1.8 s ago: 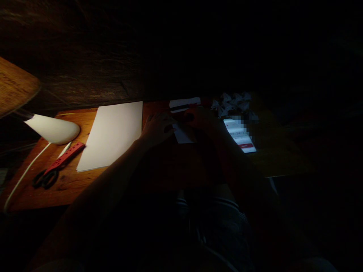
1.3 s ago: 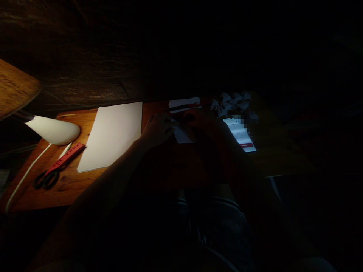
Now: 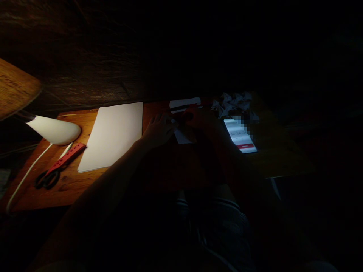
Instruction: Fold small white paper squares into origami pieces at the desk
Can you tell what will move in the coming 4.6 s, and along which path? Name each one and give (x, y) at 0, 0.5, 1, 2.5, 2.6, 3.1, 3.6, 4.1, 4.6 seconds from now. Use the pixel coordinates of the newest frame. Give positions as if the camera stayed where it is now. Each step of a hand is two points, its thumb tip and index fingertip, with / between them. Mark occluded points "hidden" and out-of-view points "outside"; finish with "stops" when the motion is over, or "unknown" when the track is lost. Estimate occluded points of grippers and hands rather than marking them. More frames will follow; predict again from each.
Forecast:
left hand: (174, 130)/(178, 125) (174, 130)/(177, 126) (173, 130)/(176, 125) (174, 129)/(175, 120) (174, 129)/(175, 120) (175, 129)/(175, 119) (175, 129)/(174, 119) (174, 129)/(173, 119) (174, 129)/(176, 120)

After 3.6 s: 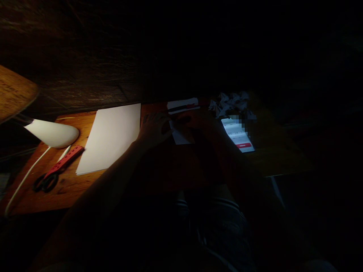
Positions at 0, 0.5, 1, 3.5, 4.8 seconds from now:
left hand: (173, 130)/(172, 120) (172, 130)/(171, 120) (172, 130)/(174, 121) (170, 131)/(174, 129) (171, 130)/(170, 121)

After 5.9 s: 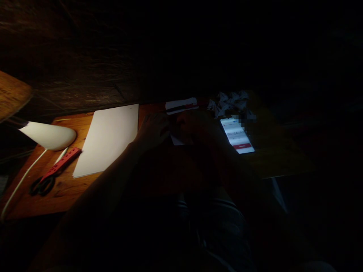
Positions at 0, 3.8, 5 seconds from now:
left hand: (168, 131)/(173, 124) (169, 131)/(168, 122) (165, 124)/(164, 117)
right hand: (183, 125)/(177, 125) (182, 127)/(184, 125) (173, 117)/(173, 118)

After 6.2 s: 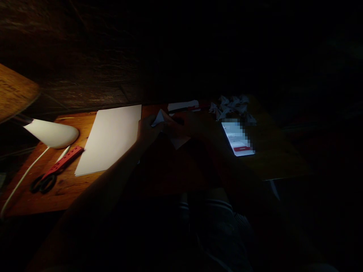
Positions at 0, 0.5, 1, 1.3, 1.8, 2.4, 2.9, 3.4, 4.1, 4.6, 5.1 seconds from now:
small folded white origami paper: (169, 128) (167, 127) (167, 117) (168, 117) (169, 122) (169, 132) (170, 133) (172, 131) (168, 126) (171, 129) (173, 132)
left hand: (164, 124)/(159, 126) (160, 120)/(158, 120) (158, 120)/(156, 116) (162, 122)/(159, 121) (162, 121)/(163, 119) (167, 126)/(166, 126) (166, 127)/(166, 126) (168, 126)/(170, 120) (162, 125)/(158, 123) (164, 130)/(162, 123) (165, 131)/(173, 118)
right hand: (167, 123)/(171, 125) (169, 124)/(170, 124) (180, 115)/(178, 108) (178, 114)/(178, 99) (180, 110)/(178, 108) (179, 117)/(172, 110) (180, 117)/(173, 115) (180, 114)/(177, 111) (176, 120)/(173, 109) (166, 139)/(169, 116) (168, 139)/(170, 117)

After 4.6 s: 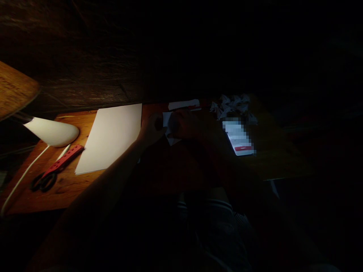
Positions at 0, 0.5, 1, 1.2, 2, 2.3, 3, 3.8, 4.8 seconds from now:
small folded white origami paper: (171, 128) (174, 131) (174, 133) (175, 133) (179, 136) (181, 141) stops
left hand: (165, 129)/(162, 122) (166, 130)/(173, 117) (167, 130)/(176, 121) (168, 131)/(176, 122) (169, 136)/(182, 129) (171, 139)/(187, 131) (171, 140)/(185, 132) (170, 141)/(185, 136) (170, 141)/(185, 137)
right hand: (167, 138)/(170, 115) (168, 138)/(170, 116) (170, 137)/(173, 116) (175, 136)/(175, 115) (183, 119)/(180, 119) (184, 119)/(180, 117) (185, 126)/(179, 122) (184, 125)/(179, 122) (185, 118)/(182, 119)

